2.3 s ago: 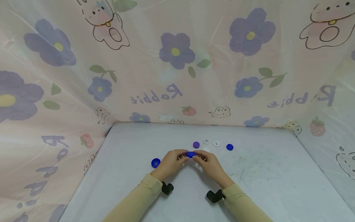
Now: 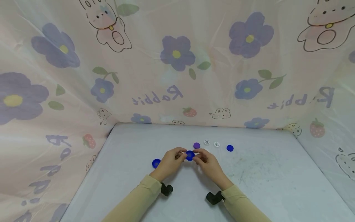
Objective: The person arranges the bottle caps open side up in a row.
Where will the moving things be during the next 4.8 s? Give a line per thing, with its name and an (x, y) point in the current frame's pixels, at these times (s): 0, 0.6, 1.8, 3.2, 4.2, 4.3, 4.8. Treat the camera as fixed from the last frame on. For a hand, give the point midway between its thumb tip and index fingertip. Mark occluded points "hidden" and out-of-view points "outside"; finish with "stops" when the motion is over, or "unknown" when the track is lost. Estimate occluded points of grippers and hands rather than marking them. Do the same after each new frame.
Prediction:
large blue bottle cap: (190, 155) (190, 156) (185, 157) (181, 166) stops
left hand: (189, 154) (190, 157) (185, 160) (181, 169) stops
right hand: (195, 156) (194, 157) (188, 159) (185, 168) stops

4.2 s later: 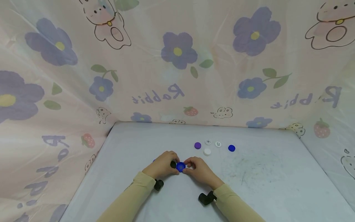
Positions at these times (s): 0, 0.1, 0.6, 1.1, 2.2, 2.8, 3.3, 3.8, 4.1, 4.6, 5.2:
white bottle cap: (207, 152) (207, 152) (207, 152) (207, 152) (208, 151) (208, 155) (208, 156) (208, 156) (208, 155) (202, 153) (198, 155)
left hand: (180, 170) (180, 169) (181, 170) (190, 164) (209, 156) (210, 159) (210, 160) (210, 160) (210, 159) (204, 156) (199, 158)
right hand: (185, 169) (185, 168) (185, 169) (198, 161) (213, 154) (213, 156) (212, 158) (212, 157) (212, 156) (206, 154) (202, 157)

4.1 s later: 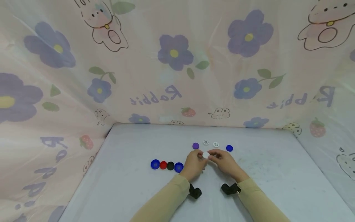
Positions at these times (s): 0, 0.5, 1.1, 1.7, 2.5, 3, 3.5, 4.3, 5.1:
white bottle cap: (206, 155) (200, 153) (196, 155) (195, 155) stops
left hand: (207, 159) (201, 156) (197, 158) stops
right hand: (209, 156) (203, 154) (200, 157) stops

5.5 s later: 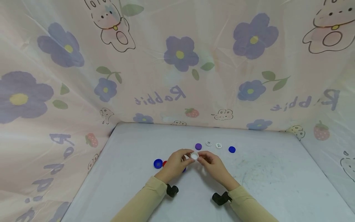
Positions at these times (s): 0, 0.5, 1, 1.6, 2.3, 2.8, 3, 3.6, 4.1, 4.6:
white bottle cap: (194, 156) (193, 160) (191, 163) (191, 166) stops
left hand: (196, 157) (194, 162) (193, 166) (192, 169) (192, 169) (191, 170) (192, 169) (197, 151) (200, 147) (199, 148)
right hand: (199, 158) (197, 163) (195, 167) (194, 169) (193, 169) (193, 169) (194, 169) (203, 154) (205, 149) (203, 149)

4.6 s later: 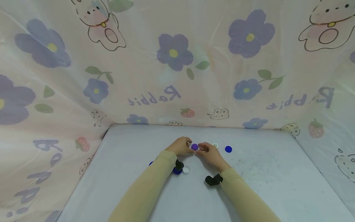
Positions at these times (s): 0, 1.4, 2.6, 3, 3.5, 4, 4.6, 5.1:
purple bottle cap: (195, 147) (193, 146) (191, 153) stops
left hand: (195, 148) (194, 149) (192, 156) stops
right hand: (199, 149) (196, 148) (194, 155) (194, 155) (194, 153) stops

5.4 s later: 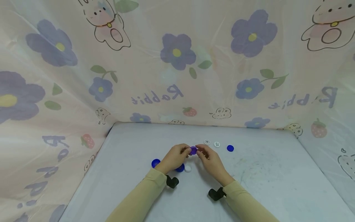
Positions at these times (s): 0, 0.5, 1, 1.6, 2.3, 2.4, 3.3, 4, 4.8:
purple bottle cap: (193, 150) (194, 150) (194, 150) (196, 159) (197, 166) stops
left hand: (193, 151) (194, 149) (196, 152) (198, 162) (198, 169) (198, 170) (196, 171) (202, 152) (204, 144)
right hand: (198, 150) (197, 151) (198, 152) (199, 162) (199, 170) (199, 170) (198, 172) (207, 155) (211, 142)

